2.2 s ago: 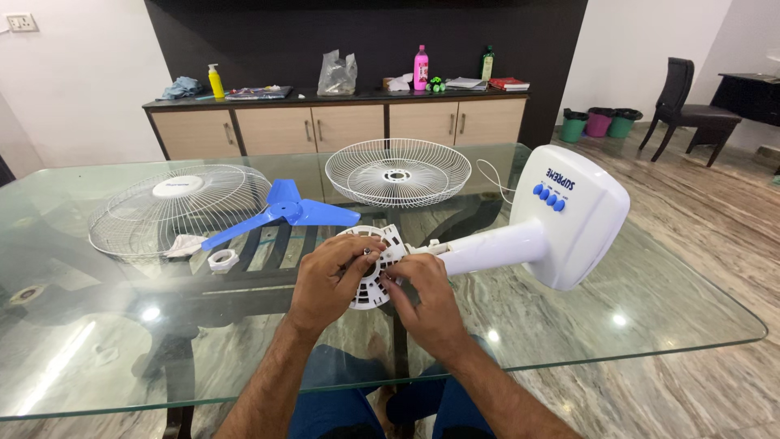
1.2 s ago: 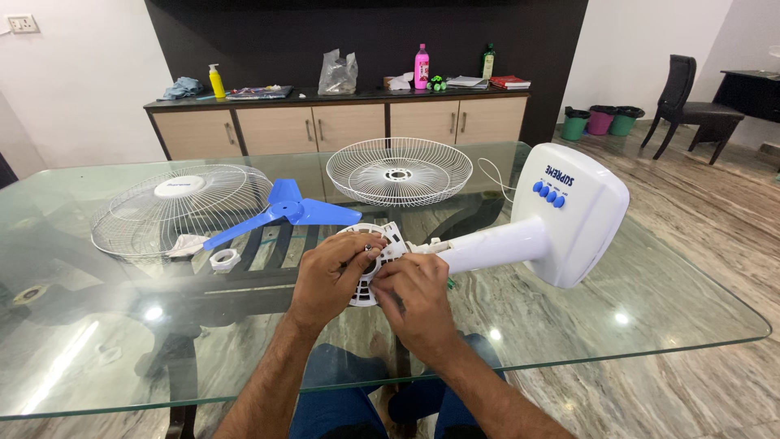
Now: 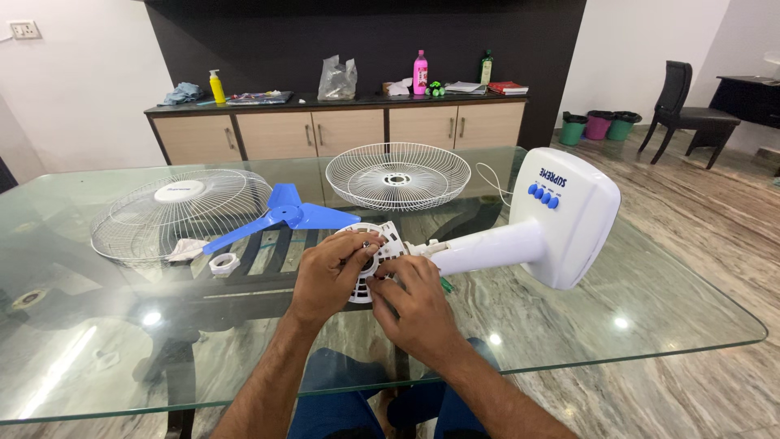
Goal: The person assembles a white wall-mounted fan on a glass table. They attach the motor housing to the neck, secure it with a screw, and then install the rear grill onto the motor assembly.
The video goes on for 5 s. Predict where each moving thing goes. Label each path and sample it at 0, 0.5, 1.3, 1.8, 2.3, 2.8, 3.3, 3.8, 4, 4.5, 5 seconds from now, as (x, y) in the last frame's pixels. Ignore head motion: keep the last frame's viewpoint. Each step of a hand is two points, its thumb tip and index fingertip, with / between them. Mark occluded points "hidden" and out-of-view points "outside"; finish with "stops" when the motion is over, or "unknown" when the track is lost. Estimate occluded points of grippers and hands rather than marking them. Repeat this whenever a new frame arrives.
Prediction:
left hand: (371, 248)/(378, 238) (370, 226)/(373, 229) (360, 203)/(361, 215) (359, 202)/(361, 217) (365, 206)/(366, 216) stops
right hand: (374, 296)/(370, 284) (383, 285)/(379, 269) (370, 278)/(370, 242) (369, 280)/(367, 244) (371, 281)/(371, 245) (372, 279)/(370, 245) (371, 278)/(371, 244) (372, 244)/(375, 239) (371, 246)/(378, 245) stops

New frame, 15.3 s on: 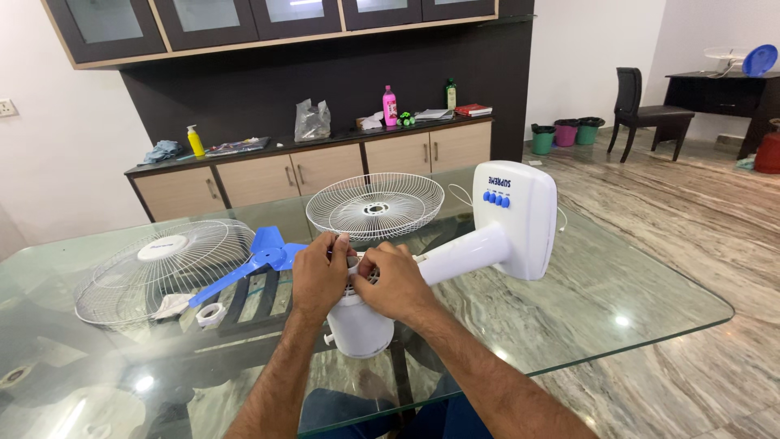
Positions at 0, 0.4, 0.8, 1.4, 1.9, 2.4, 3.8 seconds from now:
white fan body with motor housing, neck and base: (458, 254) (459, 253) (462, 254) (477, 258) stops
left hand: (346, 234)/(346, 251) (347, 234)/(347, 253) (350, 237)/(351, 251) (375, 258)/(372, 261) (378, 267)/(374, 273) (380, 270)/(378, 272) (381, 267)/(382, 268)
right hand: (358, 282)/(366, 280) (356, 281)/(365, 280) (363, 285)/(367, 281) (385, 309)/(385, 301) (386, 320)/(392, 311) (390, 322)/(390, 310) (392, 317)/(390, 307)

